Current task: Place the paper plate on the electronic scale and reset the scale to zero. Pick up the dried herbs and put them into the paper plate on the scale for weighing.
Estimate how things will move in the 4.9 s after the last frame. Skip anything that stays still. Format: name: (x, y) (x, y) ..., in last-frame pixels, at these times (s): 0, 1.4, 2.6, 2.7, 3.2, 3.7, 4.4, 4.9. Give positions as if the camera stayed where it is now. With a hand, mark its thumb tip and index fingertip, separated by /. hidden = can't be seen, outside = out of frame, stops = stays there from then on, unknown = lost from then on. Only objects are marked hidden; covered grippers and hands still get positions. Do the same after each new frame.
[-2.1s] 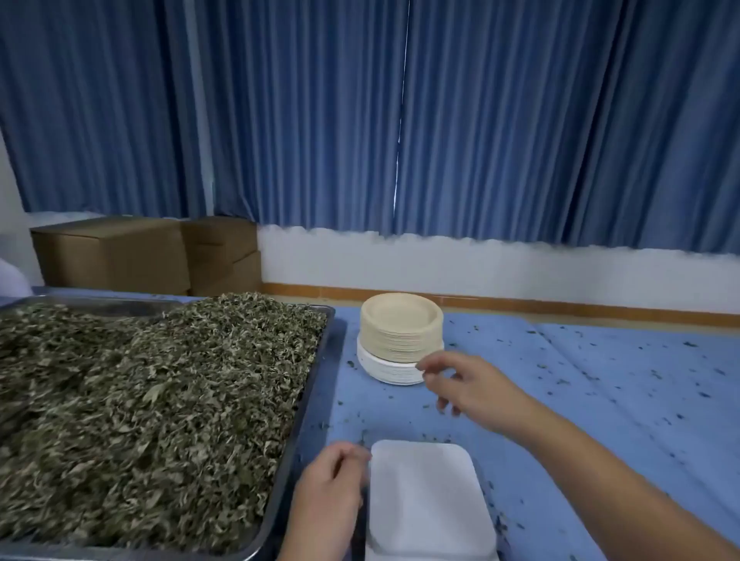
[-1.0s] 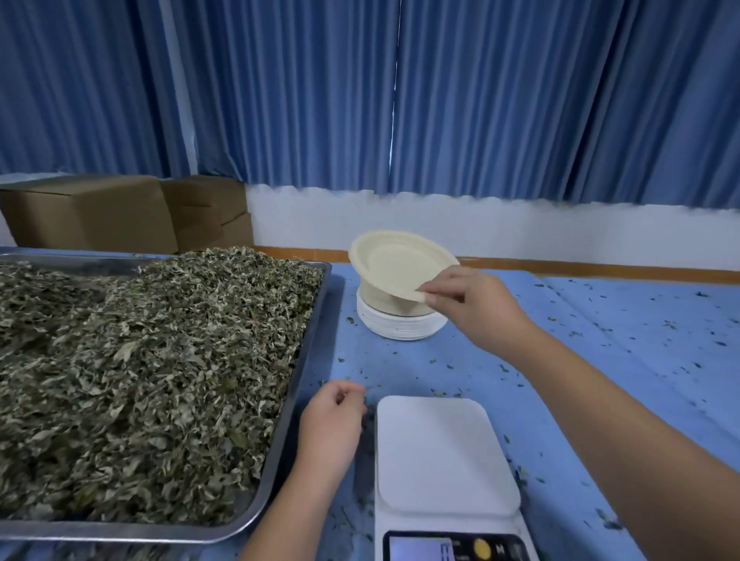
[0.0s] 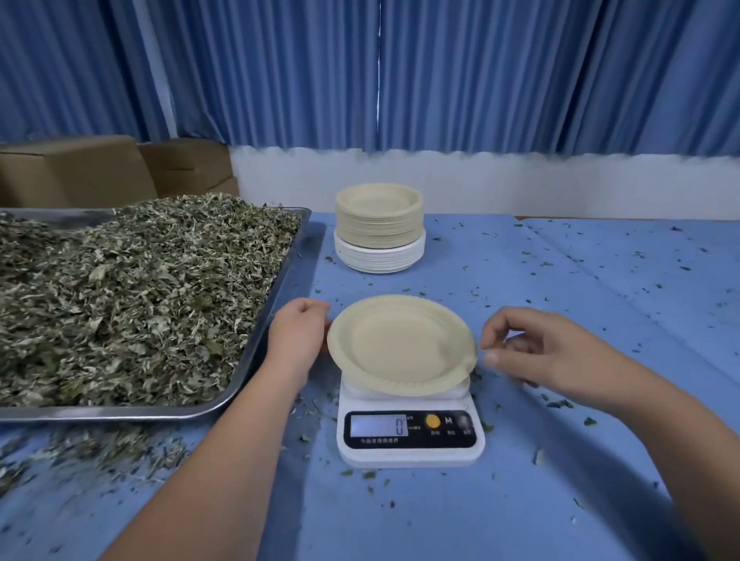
handful of dried herbs: hidden hidden hidden hidden (211, 366) (189, 343) (362, 280) (397, 337)
left hand: (322, 303)/(331, 311) (317, 305)/(328, 300) (252, 344)/(229, 356) (255, 346)/(236, 351) (242, 340)/(222, 368) (218, 284)/(193, 313) (386, 196)/(364, 242) (415, 250)/(418, 274)
right hand: (482, 356)/(490, 358) (469, 411)/(495, 438) (493, 357)/(477, 370) (493, 357)/(477, 370) (485, 352)/(476, 367) (483, 349)/(473, 366) stops

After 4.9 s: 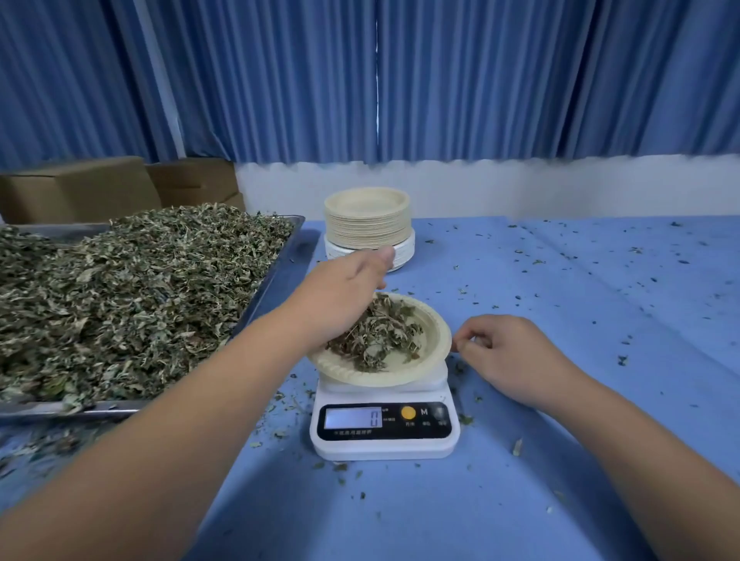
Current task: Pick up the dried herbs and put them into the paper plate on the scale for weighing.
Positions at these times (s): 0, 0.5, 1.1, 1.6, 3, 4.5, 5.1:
handful of dried herbs: hidden hidden hidden hidden (194, 332) (357, 312) (367, 323)
left hand: (386, 242)/(395, 268) (290, 285)/(299, 282) (253, 298)/(240, 304) (251, 329)/(222, 344) (190, 268)/(182, 278) (354, 243)/(375, 253) (237, 247)/(261, 247)

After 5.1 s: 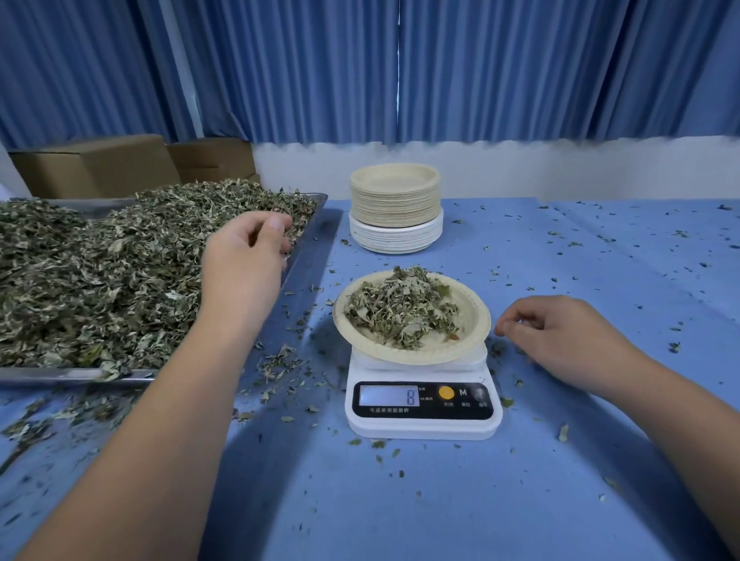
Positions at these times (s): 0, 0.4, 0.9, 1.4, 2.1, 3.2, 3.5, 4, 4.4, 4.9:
pinch of dried herbs: hidden hidden hidden (418, 280) (387, 221) hidden hidden hidden hidden hidden
left hand: (270, 217)/(294, 218) (283, 231)/(287, 243) (341, 245)/(345, 269) (435, 283)/(437, 265) (399, 221)/(404, 203) (325, 280)/(333, 288) (301, 275)/(311, 278) (256, 273)/(265, 276) (262, 300)/(249, 314) (281, 278)/(281, 287)

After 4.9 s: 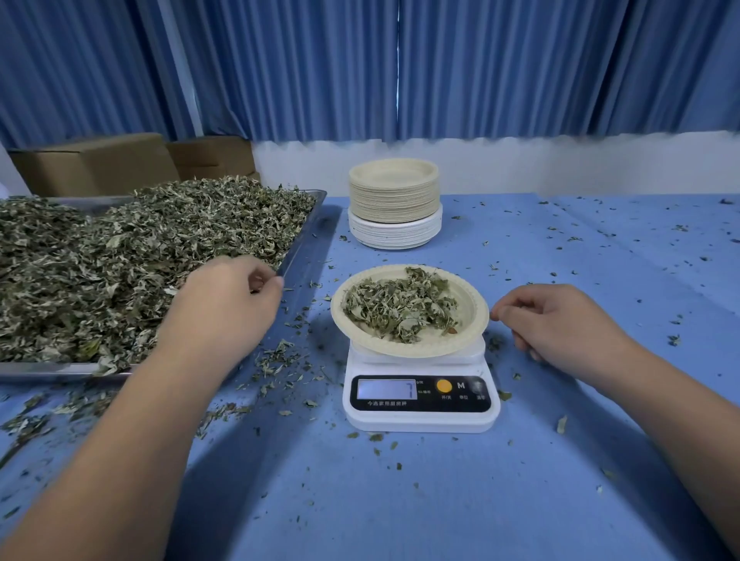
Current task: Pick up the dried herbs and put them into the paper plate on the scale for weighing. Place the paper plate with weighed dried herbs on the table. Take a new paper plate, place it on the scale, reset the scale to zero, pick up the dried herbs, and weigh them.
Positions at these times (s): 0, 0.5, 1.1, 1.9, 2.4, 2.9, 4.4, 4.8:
beige paper plate: (409, 310) (412, 312) (422, 200) (481, 122) (490, 185) (486, 195) stops
left hand: (279, 273)/(278, 282) (343, 299)/(343, 298) (368, 192)/(364, 182) (434, 115)/(434, 118) (446, 134)/(456, 133) (421, 114)/(432, 113) (346, 255)/(360, 252) (337, 281)/(351, 273)
right hand: (500, 308)/(490, 323) (478, 308)/(471, 324) (493, 200)/(493, 205) (519, 134)/(523, 126) (508, 199)/(509, 194) (501, 200)/(500, 201) (494, 230)/(484, 235) (394, 172)/(391, 166)

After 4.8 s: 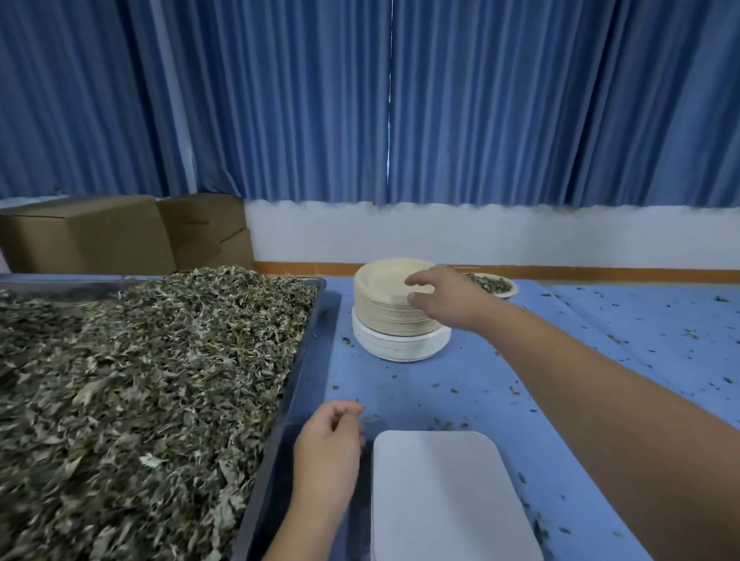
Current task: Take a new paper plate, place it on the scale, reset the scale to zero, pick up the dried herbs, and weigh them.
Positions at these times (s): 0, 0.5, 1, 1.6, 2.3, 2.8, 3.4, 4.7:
beige paper plate: (395, 280) (395, 281) (388, 274) (453, 480) (450, 510) (462, 528) stops
left hand: (346, 420)/(363, 413) (350, 420)/(366, 411) (348, 422)/(365, 409) (324, 411)/(341, 406) (270, 423)/(248, 415) (221, 490)/(141, 479) (273, 474)/(214, 461) (258, 490)/(200, 509)
right hand: (409, 292)/(404, 280) (411, 294)/(400, 298) (411, 291)/(402, 292) (531, 531)/(501, 533) (532, 506)/(518, 509) (528, 502)/(524, 529) (525, 498)/(521, 526) (540, 470)/(533, 495)

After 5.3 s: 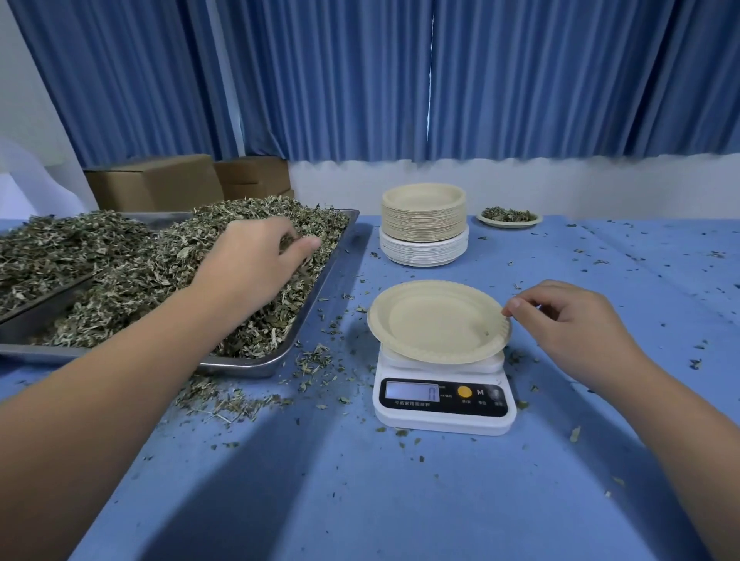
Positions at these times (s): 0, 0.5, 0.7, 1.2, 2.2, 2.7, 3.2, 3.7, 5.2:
handful of dried herbs: (281, 278) (450, 286) (460, 325) (442, 324) (442, 324) (442, 324) (442, 324) hidden hidden
handful of dried herbs: hidden hidden hidden hidden hidden (272, 331) (344, 263) (435, 312) (430, 311)
left hand: (317, 235)/(295, 254) (477, 290)/(441, 281) (488, 303)/(463, 287) (317, 290)/(281, 306) (312, 326)/(282, 347) (299, 305)/(275, 332) (364, 228)/(350, 258) (458, 266)/(457, 270) (323, 311)/(296, 328)

